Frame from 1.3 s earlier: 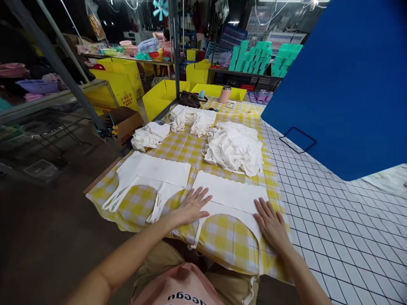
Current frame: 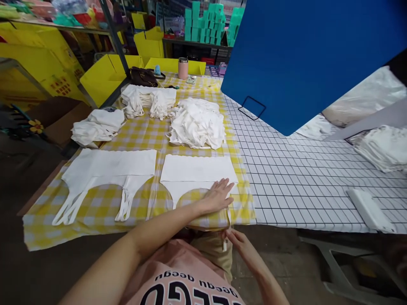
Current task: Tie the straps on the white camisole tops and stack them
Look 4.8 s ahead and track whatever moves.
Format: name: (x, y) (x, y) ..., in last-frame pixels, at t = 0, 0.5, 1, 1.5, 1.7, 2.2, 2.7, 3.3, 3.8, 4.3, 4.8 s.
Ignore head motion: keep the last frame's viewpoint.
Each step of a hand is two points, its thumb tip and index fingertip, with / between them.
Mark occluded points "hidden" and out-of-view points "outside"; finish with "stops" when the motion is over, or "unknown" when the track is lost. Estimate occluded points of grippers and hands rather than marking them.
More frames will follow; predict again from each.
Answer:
left hand: (231, 199)/(232, 184) (228, 200)/(234, 190) (229, 200)/(233, 197) (229, 199)/(232, 198) (230, 199)/(233, 198) (229, 199)/(232, 199) (244, 189)/(245, 192) (225, 193)/(217, 193) (213, 181)/(212, 183) (215, 177)/(216, 178) (215, 176)/(216, 177)
right hand: (228, 229)/(226, 239) (289, 214)/(283, 212) (234, 203)/(231, 203) (277, 186)/(275, 192) (298, 185)/(294, 191) (318, 184)/(313, 188) (247, 190)/(243, 197) (230, 193)/(225, 193) (223, 180)/(220, 183) (222, 177)/(221, 182) (222, 176)/(222, 181)

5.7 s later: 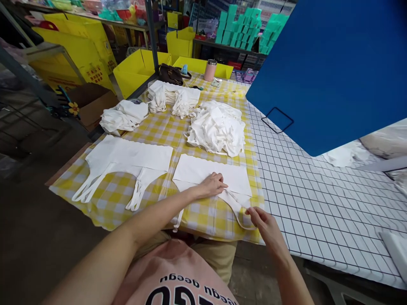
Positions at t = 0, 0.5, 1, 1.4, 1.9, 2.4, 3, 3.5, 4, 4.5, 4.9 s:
white camisole top: (212, 175) (213, 177) (212, 179) (209, 180) (210, 180) (205, 179) (203, 179) (209, 179) (209, 178) (208, 177) (212, 177)
left hand: (223, 189)/(227, 188) (216, 184)/(222, 180) (189, 203)/(196, 191) (190, 203)/(196, 190) (190, 202)/(196, 190) (190, 202)/(196, 190) (191, 202)/(196, 190) (193, 199)/(196, 194) (194, 202)/(193, 204) (191, 196)/(188, 205) (194, 182)/(194, 183)
right hand: (248, 207)/(245, 216) (251, 243)/(253, 236) (170, 233)/(170, 245) (235, 229)/(230, 231) (190, 212)/(187, 213) (212, 264)/(210, 280) (240, 199)/(235, 204) (200, 199)/(201, 211) (191, 203)/(195, 214) (195, 200)/(191, 202) (203, 181)/(201, 186)

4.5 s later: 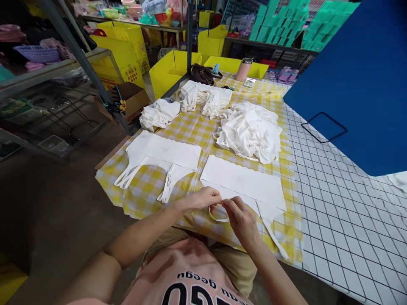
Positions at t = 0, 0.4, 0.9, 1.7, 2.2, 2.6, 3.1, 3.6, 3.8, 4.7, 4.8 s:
left hand: (222, 200)/(218, 208) (222, 186)/(221, 186) (225, 182)/(225, 183) (225, 181)/(224, 183) (226, 151)/(229, 147) (189, 139)/(192, 135) (216, 173)/(221, 163) unknown
right hand: (226, 205)/(220, 206) (232, 185)/(229, 190) (232, 183)/(228, 185) (228, 181)/(226, 183) (195, 227)/(184, 191) (180, 206)/(177, 185) (227, 200)/(229, 202) (228, 203)/(230, 206) (221, 228)/(221, 217) (277, 243)/(279, 238) (281, 246)/(283, 248)

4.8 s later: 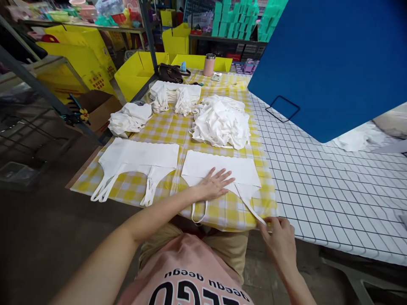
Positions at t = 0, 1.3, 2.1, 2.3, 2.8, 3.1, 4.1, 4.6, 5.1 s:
white camisole top: (221, 170) (223, 168) (221, 193) (221, 194) (212, 188) (113, 193) (147, 158) (137, 154) (139, 156)
white camisole top: hidden hidden hidden hidden hidden hidden hidden (220, 126) (222, 178)
left hand: (228, 191)/(234, 180) (194, 150)/(191, 150) (178, 195)/(189, 195) (178, 195)/(186, 200) (146, 170)/(154, 170) (21, 168)/(35, 170) (118, 141)/(116, 144) (162, 148)/(163, 140) (207, 182)/(207, 184)
right hand: (260, 218)/(263, 220) (250, 160)/(252, 162) (260, 219)/(251, 214) (263, 217)/(253, 215) (270, 201)/(264, 199) (176, 199)/(181, 210) (177, 149)/(179, 153) (212, 142)/(210, 146) (234, 183)/(236, 195)

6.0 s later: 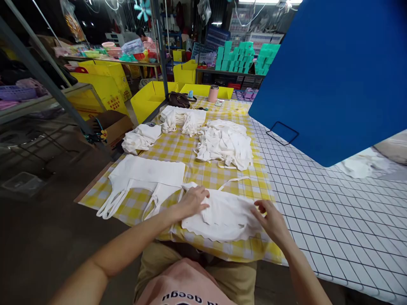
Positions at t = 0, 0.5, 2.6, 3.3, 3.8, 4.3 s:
white camisole top: (223, 213) (225, 216) (242, 207) (224, 198) (225, 199) (222, 196)
left hand: (207, 205)/(209, 198) (205, 201)/(207, 203) (189, 176)/(193, 176) (194, 179)/(194, 168) (204, 195)/(202, 180) (256, 233)/(258, 214)
right hand: (253, 208)/(254, 206) (264, 223)/(264, 224) (307, 191)/(301, 188) (257, 186)/(260, 181) (268, 211)/(268, 205) (241, 250)/(239, 260)

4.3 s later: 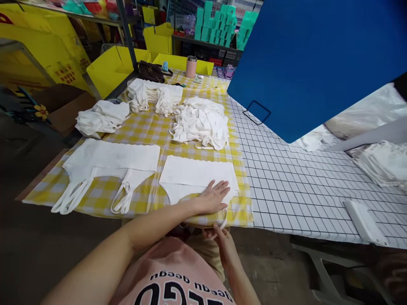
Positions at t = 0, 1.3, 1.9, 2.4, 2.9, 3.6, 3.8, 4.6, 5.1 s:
right hand: (214, 222)/(212, 230) (261, 176)/(256, 178) (257, 183)/(257, 193) (257, 187)/(258, 192) unknown

